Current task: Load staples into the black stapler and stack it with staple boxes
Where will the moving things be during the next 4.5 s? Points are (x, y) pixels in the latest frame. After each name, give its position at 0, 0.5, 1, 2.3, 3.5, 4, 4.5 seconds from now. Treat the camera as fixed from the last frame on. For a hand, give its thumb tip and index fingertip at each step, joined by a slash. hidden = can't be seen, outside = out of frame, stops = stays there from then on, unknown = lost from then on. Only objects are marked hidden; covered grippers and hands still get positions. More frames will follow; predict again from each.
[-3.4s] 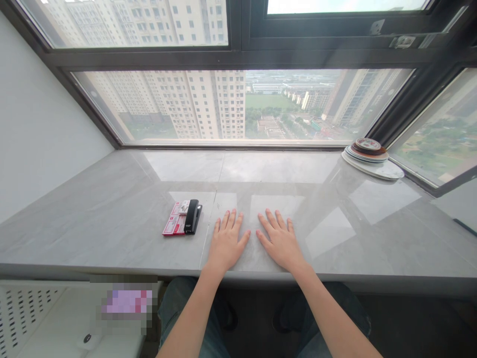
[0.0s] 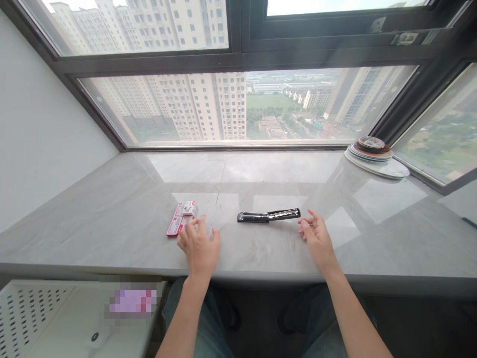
black stapler: (268, 216) (268, 216) (268, 216) (268, 216) (271, 221) (271, 224) (273, 225)
pink staple box: (186, 224) (211, 232) (265, 239) (263, 239) (266, 244) stops
left hand: (214, 229)/(207, 216) (207, 240)/(208, 233) (262, 245)/(265, 239) (258, 245)/(261, 226) (250, 230)/(248, 223) (252, 235)/(249, 229) (251, 234)/(249, 229)
right hand: (305, 221)/(309, 212) (294, 232)/(293, 239) (276, 235)/(275, 244) (276, 239)/(277, 242) (263, 236)/(262, 235) (259, 228)/(257, 225) (275, 232)/(271, 236)

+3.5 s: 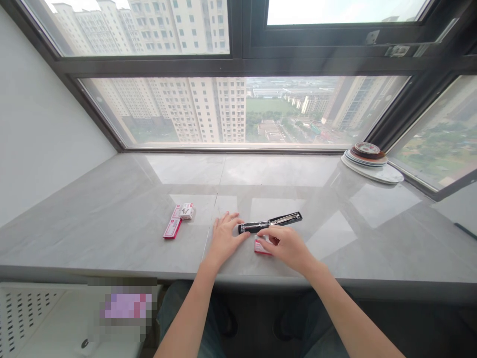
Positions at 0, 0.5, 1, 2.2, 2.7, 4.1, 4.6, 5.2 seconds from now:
black stapler: (269, 224) (269, 226) (271, 228) (271, 224) (262, 230) stops
pink staple box: (262, 247) (262, 247) (262, 247) hidden (252, 237) (253, 251) stops
pink staple box: (171, 230) (171, 230) (171, 230) (171, 230) (171, 230) (252, 239) (252, 245) (252, 245)
pink staple box: (177, 213) (177, 213) (177, 213) (177, 213) (177, 213) (177, 213) (178, 211) (249, 236)
left hand: (248, 232)/(246, 225) (250, 238)/(247, 232) (249, 237)/(247, 231) (251, 255)/(277, 249) (249, 250)/(256, 222) (259, 254)/(259, 237) (181, 215)/(182, 202) (252, 248)/(254, 227)
right hand: (261, 239)/(260, 238) (257, 231)/(255, 228) (273, 235)/(268, 239) (270, 222)/(271, 216) (264, 227)/(259, 222) stops

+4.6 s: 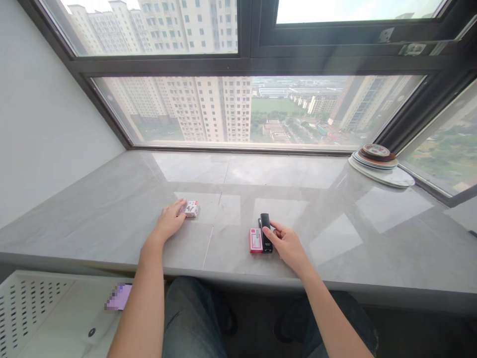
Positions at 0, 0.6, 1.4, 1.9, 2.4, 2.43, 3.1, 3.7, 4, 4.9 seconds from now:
black stapler: (265, 233) (265, 231) (266, 233) (265, 231) (303, 225) (307, 224) (321, 223) (334, 222) stops
pink staple box: (256, 240) (256, 240) (256, 240) (257, 248) (296, 239) (301, 239) (327, 235) stops
pink staple box: (183, 209) (253, 236) (256, 237) (256, 238) (295, 231) (300, 230) (327, 228) stops
small white staple box: (192, 209) (192, 209) (206, 208) (254, 220) (291, 213) (295, 213) (319, 212) stops
left hand: (185, 213)/(187, 200) (255, 248)/(258, 227) (207, 203)/(205, 204) (253, 216)/(253, 220) (294, 215)/(290, 210) (299, 215)/(295, 210) (321, 212)/(314, 206) (249, 233)/(251, 218) unknown
right hand: (267, 228)/(268, 222) (267, 228)/(266, 222) (262, 258)/(270, 229) (260, 254)/(260, 235) (298, 245)/(296, 234) (303, 244)/(301, 234) unknown

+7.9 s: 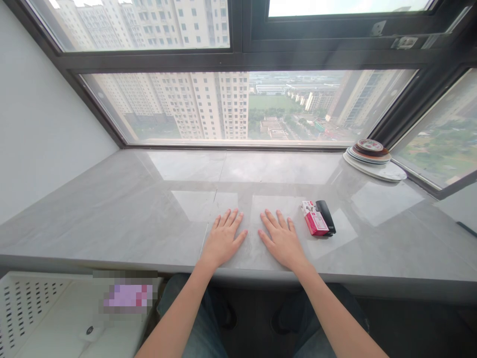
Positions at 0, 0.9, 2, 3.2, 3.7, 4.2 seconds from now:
black stapler: (326, 217) (326, 217) (326, 217) (251, 219) (264, 223) (264, 222)
pink staple box: (317, 230) (317, 230) (317, 230) (241, 233) (228, 220) (216, 209)
pink staple box: (317, 223) (317, 223) (317, 223) (241, 223) (230, 218) (208, 221)
small white staple box: (309, 207) (309, 207) (309, 207) (238, 208) stops

